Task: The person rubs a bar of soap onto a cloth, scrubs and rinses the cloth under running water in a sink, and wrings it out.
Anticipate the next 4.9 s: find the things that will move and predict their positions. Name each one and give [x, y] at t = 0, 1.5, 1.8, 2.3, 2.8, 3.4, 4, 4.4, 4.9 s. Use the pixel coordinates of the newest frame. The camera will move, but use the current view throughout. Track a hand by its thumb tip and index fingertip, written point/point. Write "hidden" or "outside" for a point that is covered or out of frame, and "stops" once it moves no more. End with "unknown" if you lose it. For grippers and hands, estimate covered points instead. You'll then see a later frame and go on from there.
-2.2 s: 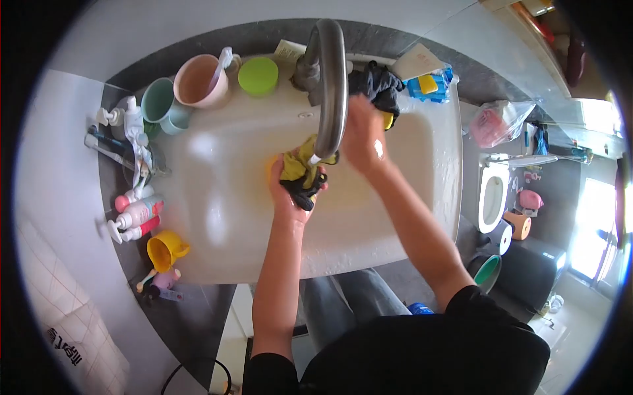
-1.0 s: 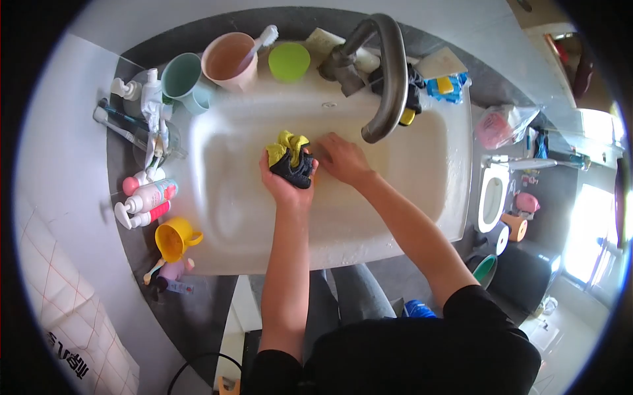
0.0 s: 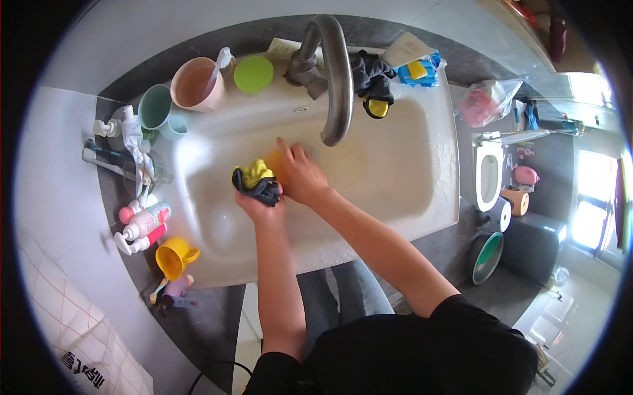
yellow and dark gray cloth: [256, 183] [256, 179] [259, 187] [279, 214] [307, 205] [282, 156] [273, 157] [292, 181] [281, 169]
orange bar of soap: [275, 162] [274, 159] [272, 155] [296, 157] [296, 157] [314, 134] hidden hidden hidden
left hand: [234, 178]/[249, 169] [252, 176]/[246, 168] [248, 181]/[248, 174] [270, 193]/[270, 192] [289, 228]/[289, 200] [266, 155]/[271, 156] [271, 171]/[285, 156] [266, 168]/[291, 157] [256, 163]/[280, 157]
right hand: [278, 179]/[285, 147] [274, 177]/[274, 152] [275, 187]/[274, 169] [305, 209]/[297, 194] [340, 195]/[335, 188] [294, 166]/[299, 139] [273, 161]/[276, 146] [286, 141]/[283, 151] [278, 172]/[288, 161]

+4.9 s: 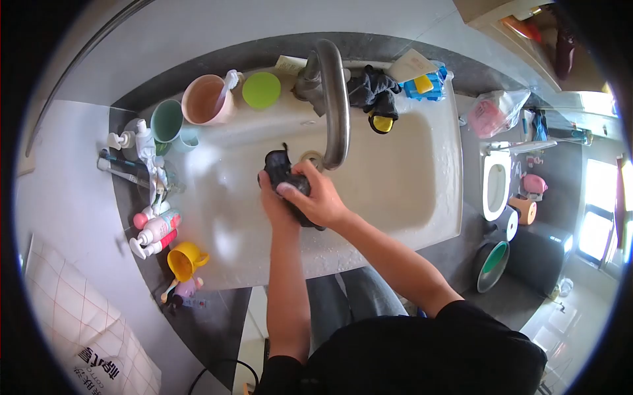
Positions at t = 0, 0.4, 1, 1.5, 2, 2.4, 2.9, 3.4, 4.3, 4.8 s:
yellow and dark gray cloth: [288, 181] [300, 183] [287, 200] [341, 194] [329, 197] [326, 196] [312, 190] [348, 199] [329, 170] [290, 172]
orange bar of soap: hidden hidden [319, 176] [369, 184] [451, 126] [439, 114] stops
left hand: [265, 174]/[287, 168] [270, 186]/[293, 176] [275, 180]/[285, 187] [320, 170]/[318, 168] [290, 185]/[317, 171] [289, 185]/[311, 167] [280, 174]/[281, 171] [328, 209]/[313, 170] [301, 149]/[311, 149] [279, 156]/[285, 153]
right hand: [285, 185]/[295, 174] [306, 164]/[319, 180] [275, 192]/[279, 189] [354, 191]/[356, 179] [469, 117]/[466, 114] [449, 124]/[452, 118] [331, 174]/[330, 161] [333, 185]/[320, 176] [351, 160]/[339, 147] [270, 192]/[282, 192]

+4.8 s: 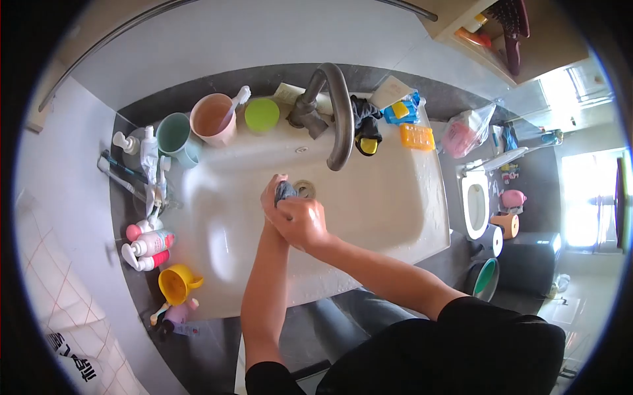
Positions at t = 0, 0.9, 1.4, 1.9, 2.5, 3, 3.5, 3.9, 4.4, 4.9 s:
yellow and dark gray cloth: [286, 194] [280, 181] [279, 185] [288, 197] [286, 200] [290, 184] [285, 190] [295, 196] [285, 198] [283, 195]
left hand: [274, 180]/[280, 178] [273, 179]/[282, 184] [268, 183]/[271, 191] [268, 181]/[277, 183] [267, 178]/[283, 174] [260, 170]/[270, 163] [266, 175]/[286, 167] [282, 186]/[289, 176] [294, 191]/[291, 183] [311, 196]/[294, 169]
right hand: [270, 209]/[279, 212] [274, 182]/[284, 192] [265, 189]/[273, 198] [275, 172]/[283, 186] [275, 160]/[282, 174] [324, 189]/[320, 176] [302, 169]/[290, 175] [285, 162]/[295, 173] [284, 209]/[292, 210] [293, 188]/[286, 183]

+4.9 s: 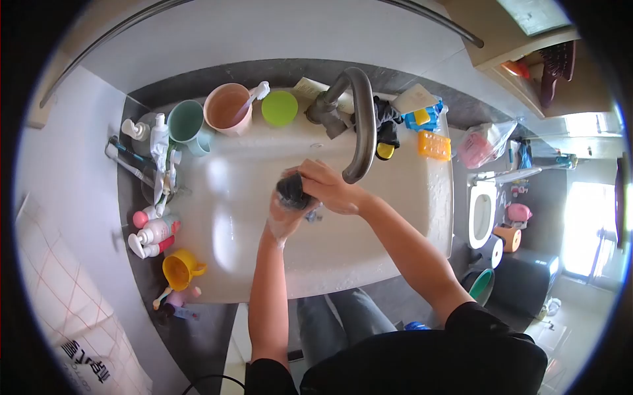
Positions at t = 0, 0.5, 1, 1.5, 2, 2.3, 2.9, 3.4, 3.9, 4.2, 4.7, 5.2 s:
yellow and dark gray cloth: [294, 193] [279, 195] [298, 200] [286, 197] [296, 213] [295, 211] [291, 210] [299, 208] [294, 205] [285, 211] [284, 206] [305, 212]
left hand: [321, 197]/[307, 168] [272, 196]/[253, 173] [268, 187]/[284, 186] [285, 198]/[285, 193] [280, 192]/[285, 190] [271, 198]/[284, 203] [278, 195]/[288, 199] [285, 183]/[294, 184] [281, 191]/[290, 193] [273, 194]/[289, 195] [271, 196]/[283, 196] [286, 190]/[293, 192]
right hand: [304, 187]/[297, 181] [318, 179]/[314, 189] [294, 181]/[297, 189] [289, 190]/[293, 178] [287, 186]/[284, 178] [289, 186]/[285, 175] [290, 187]/[288, 178] [307, 192]/[298, 192] [303, 192]/[305, 194] [277, 202]/[286, 204] [280, 198]/[285, 201] [292, 176]/[298, 181]

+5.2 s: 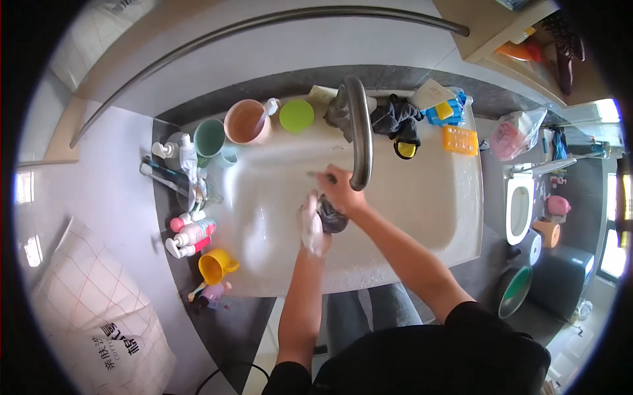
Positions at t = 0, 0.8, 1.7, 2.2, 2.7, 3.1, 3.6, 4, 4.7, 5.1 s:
yellow and dark gray cloth: [330, 213] [360, 214] [354, 217] [370, 229] [372, 209] [363, 206] [355, 204] [358, 209] [304, 220] [371, 211]
left hand: [311, 192]/[318, 194] [344, 206]/[338, 217] [363, 238]/[360, 221] [343, 251]/[339, 237] [325, 240]/[321, 229] [302, 219]/[303, 217] [338, 211]/[337, 215] [360, 226]/[356, 219] [242, 226]/[261, 208] [327, 227]/[344, 211]
right hand: [316, 180]/[323, 183] [375, 201]/[380, 184] [373, 229]/[376, 221] [399, 236]/[394, 224] [423, 210]/[416, 199] [432, 190]/[429, 181] [384, 213]/[381, 200] [375, 215]/[364, 185] [349, 222]/[337, 209] [387, 209]/[361, 194]

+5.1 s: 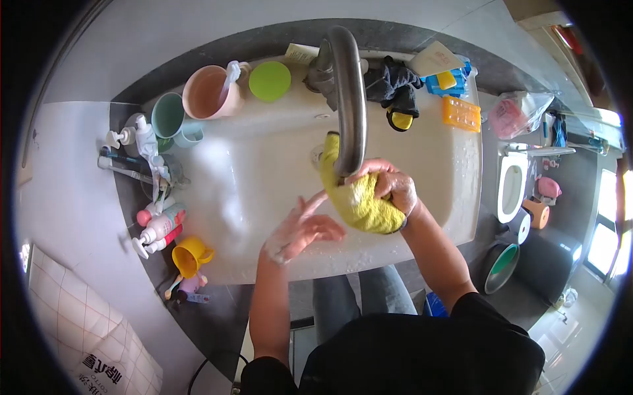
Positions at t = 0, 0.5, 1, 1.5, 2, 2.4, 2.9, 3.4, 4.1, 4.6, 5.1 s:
yellow and dark gray cloth: [360, 197] [341, 191] [313, 172] [313, 189] [319, 181] [368, 184] [341, 188] [329, 196] [314, 196] [329, 197] [338, 185]
left hand: [308, 211]/[328, 190] [278, 182]/[307, 168] [288, 168]/[309, 159] [301, 173]/[308, 173] [308, 171]/[312, 164] [352, 212]/[345, 178] [314, 182]/[340, 168] [302, 186]/[316, 179] [297, 188]/[313, 185] [304, 181]/[321, 182] [326, 183]/[324, 159]
right hand: [379, 194]/[348, 176] [389, 181]/[368, 153] [306, 170]/[316, 173] [296, 196]/[311, 198] [316, 172]/[324, 172] [372, 141]/[375, 139] [355, 198]/[360, 187] [318, 188]/[323, 183] [301, 201]/[314, 204] [325, 164]/[325, 172] [317, 174]/[314, 184]

